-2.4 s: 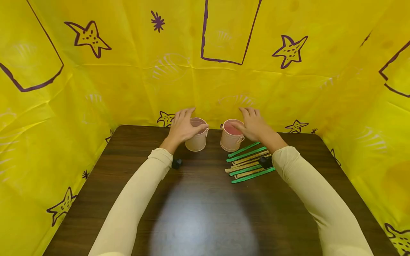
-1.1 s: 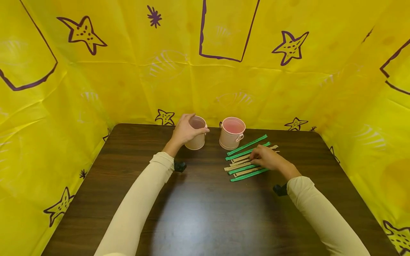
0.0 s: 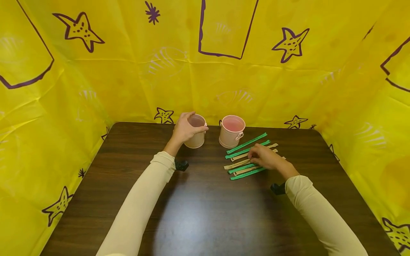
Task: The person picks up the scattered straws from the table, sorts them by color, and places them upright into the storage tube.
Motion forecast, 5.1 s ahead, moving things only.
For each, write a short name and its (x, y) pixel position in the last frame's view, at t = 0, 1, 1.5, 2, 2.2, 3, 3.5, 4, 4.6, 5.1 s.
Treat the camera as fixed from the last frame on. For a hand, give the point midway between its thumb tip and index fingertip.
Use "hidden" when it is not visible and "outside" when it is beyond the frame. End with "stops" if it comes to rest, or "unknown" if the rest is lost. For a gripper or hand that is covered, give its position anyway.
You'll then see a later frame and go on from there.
brown paper-wrapped straw: (252, 159) (249, 134) (247, 105) (231, 98) (219, 101) (205, 111) (206, 121) stops
right hand: (248, 161) (245, 131) (244, 103) (231, 94) (219, 96) (203, 106) (206, 106) (223, 117) (240, 142) (243, 156)

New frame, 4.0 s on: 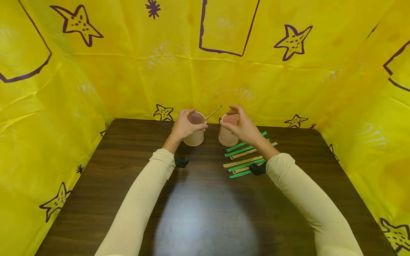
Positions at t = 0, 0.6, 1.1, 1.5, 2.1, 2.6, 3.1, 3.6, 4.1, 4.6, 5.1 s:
brown paper-wrapped straw: (249, 161) (249, 161) (249, 161) (248, 161) (248, 153) (246, 144) (248, 113) (239, 105) (226, 108) (208, 112) (206, 118)
right hand: (224, 115) (240, 140) (243, 155) (242, 163) (241, 155) (238, 137) (247, 111) (237, 103) (226, 105) (206, 111) (204, 117)

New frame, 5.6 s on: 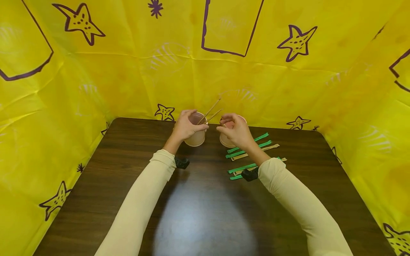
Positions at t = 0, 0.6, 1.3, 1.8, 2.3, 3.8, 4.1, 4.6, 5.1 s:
brown paper-wrapped straw: (245, 155) (245, 155) (255, 153) (255, 154) (253, 154) (243, 105) (231, 108) (211, 114) (208, 118)
right hand: (217, 122) (235, 150) (246, 157) (247, 158) (244, 155) (245, 99) (233, 102) (210, 109) (205, 113)

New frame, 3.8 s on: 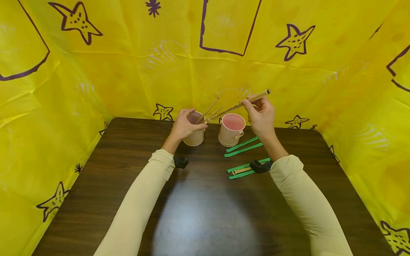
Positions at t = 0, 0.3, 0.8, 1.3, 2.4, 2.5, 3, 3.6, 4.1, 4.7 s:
brown paper-wrapped straw: (242, 105) (230, 107) (209, 113) (206, 117) stops
brown paper-wrapped straw: (245, 170) (245, 170) (245, 170) (245, 170) (245, 170) (245, 170) (257, 165) (257, 164) (257, 163) (254, 144)
right hand: (243, 98) (232, 101) (209, 108) (204, 113) (238, 143) (240, 149) (247, 168) (246, 168) (246, 166) (242, 141)

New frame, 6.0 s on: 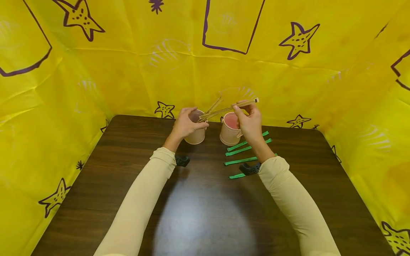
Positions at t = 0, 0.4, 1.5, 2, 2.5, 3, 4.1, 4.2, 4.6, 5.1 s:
brown paper-wrapped straw: (230, 108) (216, 112) (209, 112) stops
green paper-wrapped straw: (240, 176) (240, 176) (240, 176) (240, 176) (240, 176) (259, 172) (257, 170) (256, 170) (256, 171) (262, 169)
left hand: (200, 115) (200, 115) (200, 116) (200, 115) (209, 112) (236, 131) (237, 117) stops
right hand: (234, 103) (217, 107) (218, 111) (238, 139) (246, 164) (249, 175) (249, 176) (249, 176) (249, 176) (253, 173)

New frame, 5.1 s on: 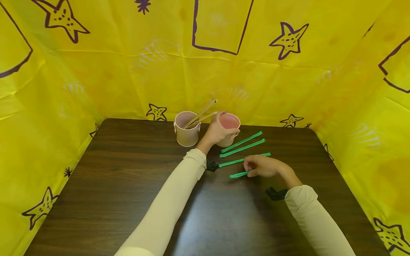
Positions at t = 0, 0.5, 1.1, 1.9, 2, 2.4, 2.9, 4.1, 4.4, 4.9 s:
green paper-wrapped straw: (254, 171) (258, 149) (275, 110) (242, 112) (240, 112) (236, 119) (240, 123) stops
green paper-wrapped straw: (243, 160) (243, 160) (243, 160) (243, 160) (243, 160) (243, 160) (243, 160) (245, 160) (245, 161) (252, 158)
right hand: (247, 174) (251, 148) (274, 106) (238, 109) (236, 110) (234, 112) (244, 123) (234, 162) (235, 165) (242, 157)

